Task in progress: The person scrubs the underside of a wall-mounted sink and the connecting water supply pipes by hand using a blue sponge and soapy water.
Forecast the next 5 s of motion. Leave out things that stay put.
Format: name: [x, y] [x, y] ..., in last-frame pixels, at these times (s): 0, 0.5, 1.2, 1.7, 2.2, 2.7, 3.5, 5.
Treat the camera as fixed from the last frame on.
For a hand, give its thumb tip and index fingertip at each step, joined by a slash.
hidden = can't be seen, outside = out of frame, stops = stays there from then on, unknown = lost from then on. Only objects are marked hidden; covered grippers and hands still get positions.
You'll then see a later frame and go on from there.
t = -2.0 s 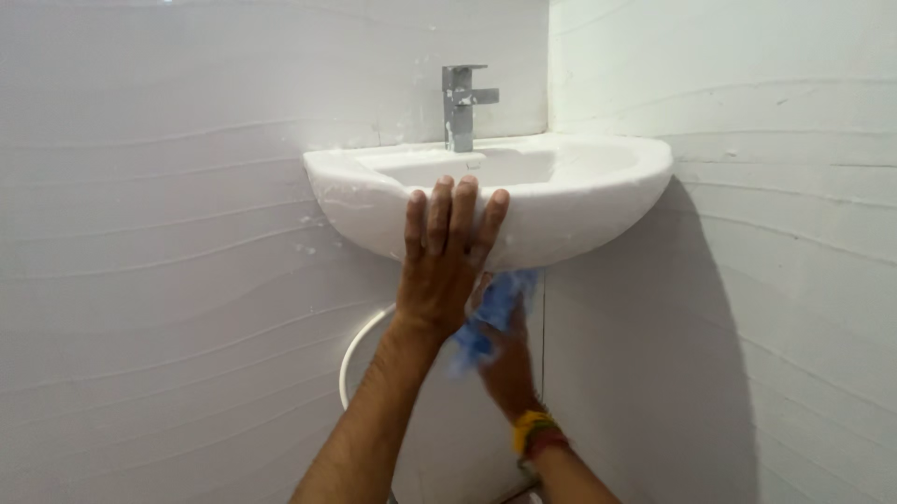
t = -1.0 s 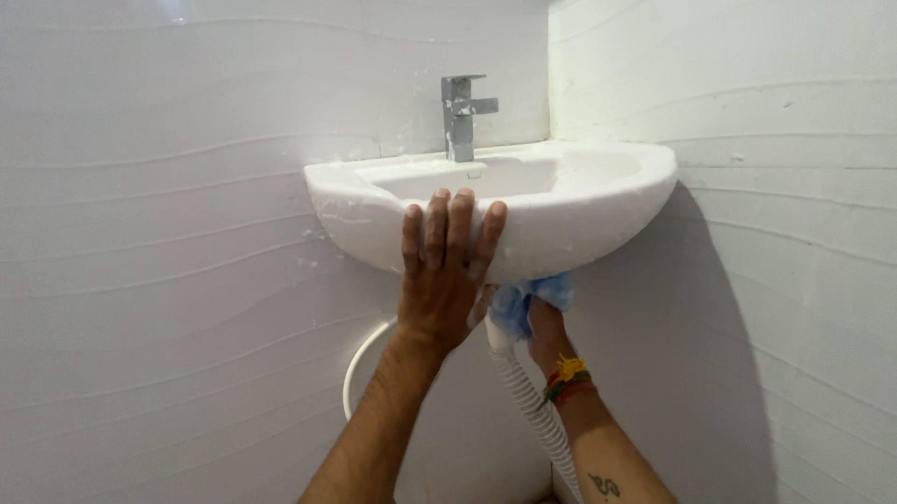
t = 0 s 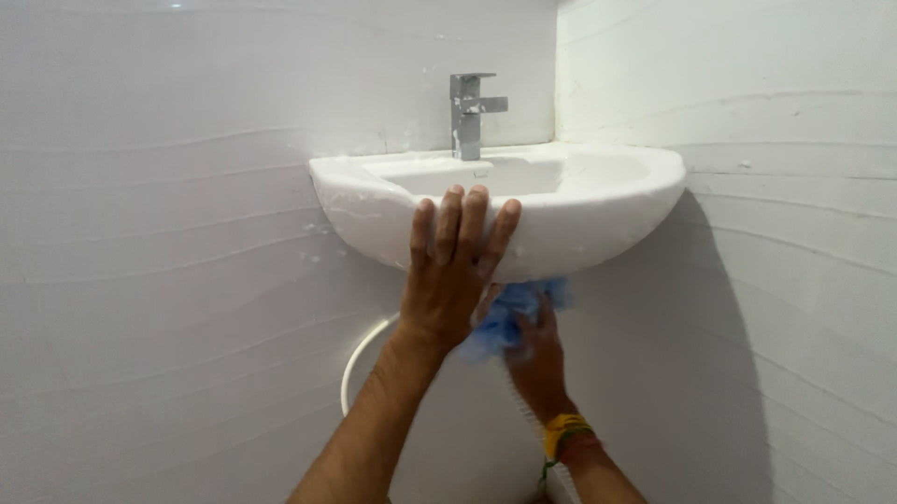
blue mesh sponge: [513, 314] [537, 299] [525, 302] [518, 318] [518, 337] [545, 330] [529, 372] [510, 334]
left hand: [504, 278]/[510, 206] [509, 270]/[513, 207] [494, 290]/[501, 252] [488, 352]/[485, 336] [473, 353]/[481, 341] [485, 345]/[485, 330] [484, 351]/[485, 344] [454, 353]/[447, 339]
right hand: [508, 347]/[506, 319] [508, 309]/[518, 285] [503, 347]/[521, 314] [514, 333]/[532, 309] [517, 340]/[525, 320] [547, 321]/[562, 309] [534, 388]/[543, 357] [506, 373]/[489, 339]

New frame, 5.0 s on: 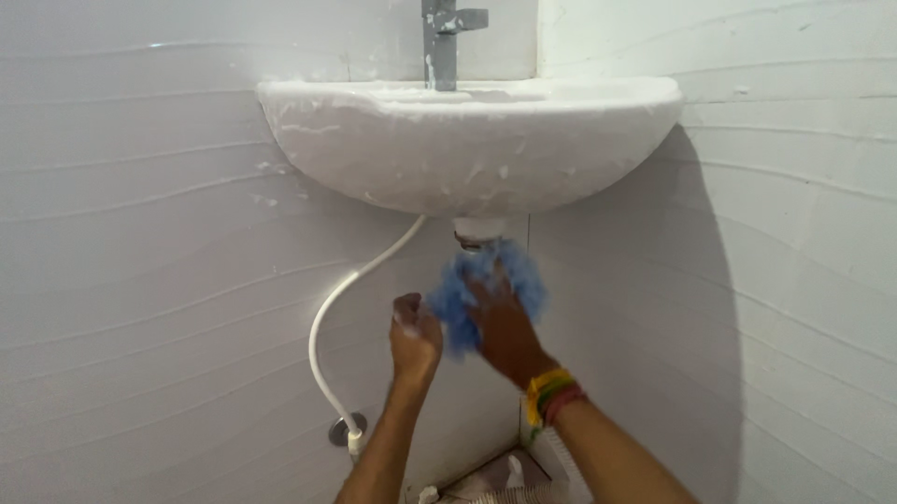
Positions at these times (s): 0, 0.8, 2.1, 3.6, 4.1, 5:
blue mesh sponge: [484, 291] [519, 322] [497, 294] [486, 304] [500, 307] [486, 265]
left hand: [424, 315]/[416, 301] [450, 304]/[450, 282] [467, 256]/[463, 252] [462, 265]/[454, 257] [469, 260]/[462, 254] [439, 294]/[457, 278]
right hand: [481, 333]/[461, 299] [529, 333]/[528, 290] [491, 276]/[499, 258] [491, 335]/[482, 287] [515, 317]/[528, 253] [471, 300]/[499, 251]

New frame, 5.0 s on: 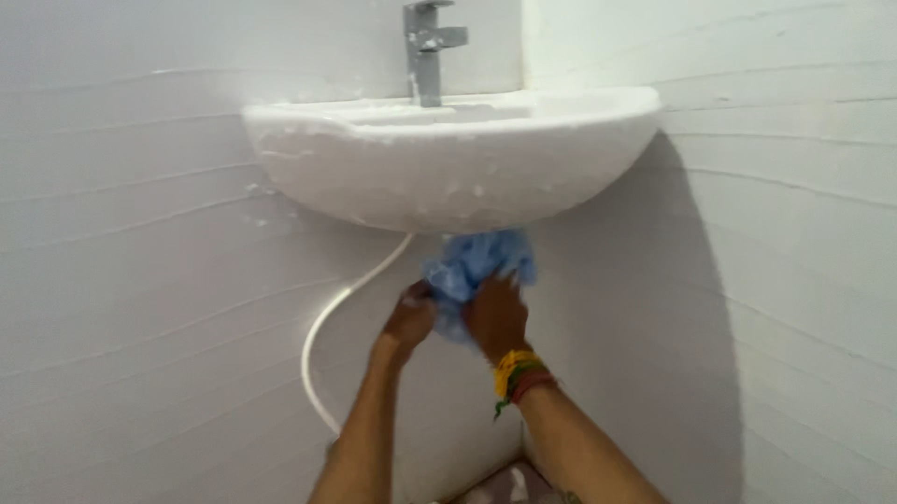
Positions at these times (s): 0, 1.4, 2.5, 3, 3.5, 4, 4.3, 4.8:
blue mesh sponge: [476, 274] [492, 294] [479, 296] [489, 263] [486, 283] [486, 322] [480, 340] [481, 340]
left hand: [430, 305]/[448, 288] [444, 259]/[447, 249] [440, 278]/[439, 280] [468, 256]/[447, 236] [456, 259]/[448, 253] [459, 326]/[455, 301] [437, 358]/[437, 338] [355, 384]/[302, 371]
right hand: [462, 310]/[489, 260] [466, 349]/[459, 310] [473, 317]/[487, 273] [463, 271]/[506, 232] [474, 284]/[506, 247] [478, 358]/[491, 302] [494, 372]/[493, 313] [492, 372]/[492, 320]

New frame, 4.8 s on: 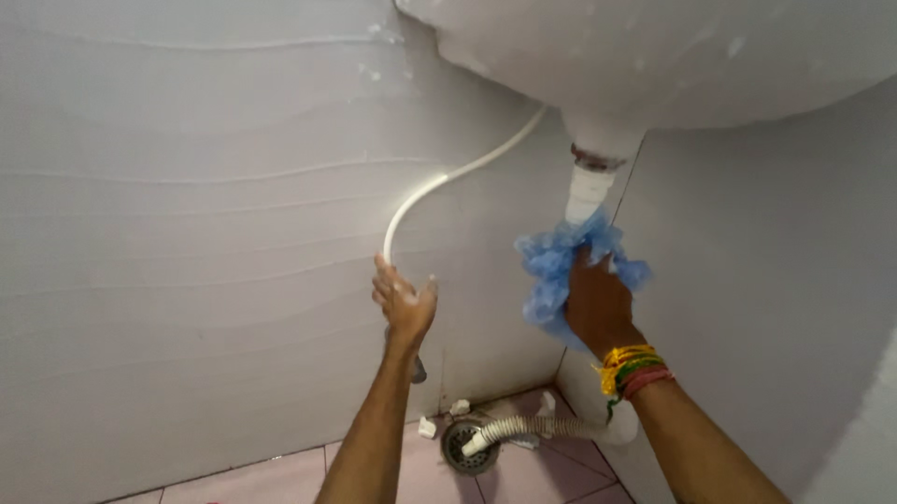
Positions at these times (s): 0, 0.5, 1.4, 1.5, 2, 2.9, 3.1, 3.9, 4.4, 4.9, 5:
blue mesh sponge: [575, 272] [536, 288] [397, 307] [399, 314] [383, 314] [390, 310] [415, 341] [423, 318] [409, 323] [437, 327] [428, 316]
left hand: [430, 284]/[380, 258] [400, 296]/[408, 297] [405, 326]/[414, 325] [404, 327]/[413, 325] [394, 337]/[403, 333] [371, 321]/[375, 317] [369, 334]/[380, 323] [401, 323]/[392, 293] [387, 347]/[387, 305] [414, 337]/[407, 295] [410, 329]/[399, 286]
right hand: [578, 308]/[592, 253] [525, 314]/[542, 264] [398, 323]/[407, 290] [398, 325]/[406, 294] [387, 328]/[393, 304] [393, 325]/[404, 294] [393, 357]/[404, 328] [405, 332]/[422, 302] [392, 334]/[407, 300] [412, 333]/[430, 300] [407, 320]/[425, 286]

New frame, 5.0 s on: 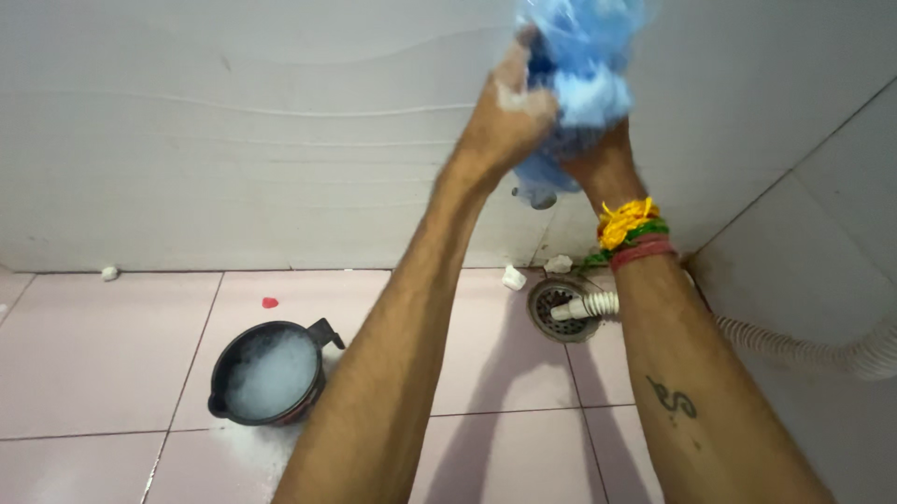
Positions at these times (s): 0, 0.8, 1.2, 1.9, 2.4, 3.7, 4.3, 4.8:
blue mesh sponge: [579, 81] [565, 93] [539, 120] [537, 101] [546, 117] [532, 100] [519, 117] [537, 84]
left hand: [546, 95]/[539, 12] [538, 76]/[534, 41] [498, 115]/[516, 92] [501, 87]/[534, 22] [537, 67]/[546, 34] [494, 90]/[486, 32] [520, 82]/[513, 71] [498, 102]/[508, 95]
right hand: [540, 82]/[586, 21] [571, 79]/outside [532, 114]/[541, 68] [522, 138]/[546, 96] [543, 169]/[544, 118] [533, 103]/[555, 33] [532, 127]/[549, 78] [513, 127]/[539, 34]

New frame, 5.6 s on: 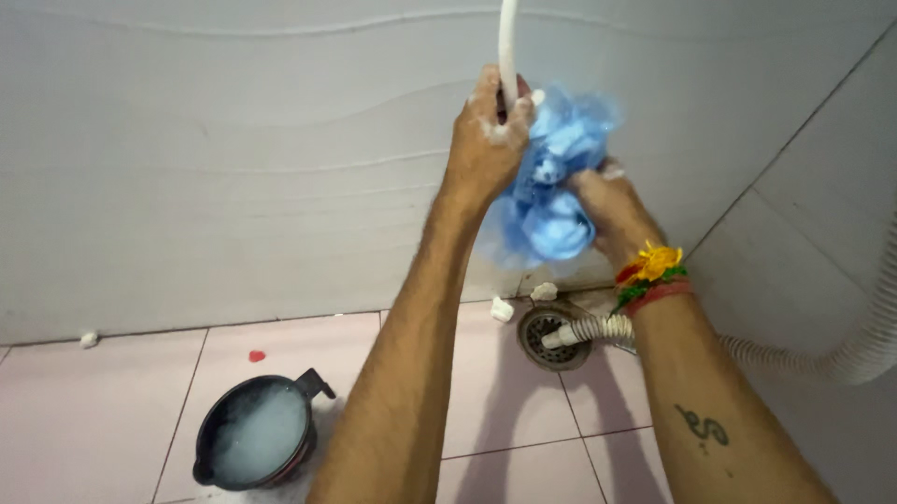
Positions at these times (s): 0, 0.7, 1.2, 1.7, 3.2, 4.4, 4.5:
blue mesh sponge: [554, 179] [560, 187] [518, 192] [536, 185] [536, 211] [530, 247] [549, 215]
left hand: [520, 97]/[520, 96] [514, 121]/[533, 96] [499, 119]/[510, 109] [513, 109]/[522, 96] [449, 165]/[459, 149] [511, 226]/[500, 193] [503, 229]/[498, 189]
right hand: [552, 171]/[554, 144] [573, 182]/[582, 164] [521, 187]/[522, 161] [542, 178]/[530, 158] [544, 210]/[531, 204] [545, 220]/[529, 222] [568, 186]/[550, 188]

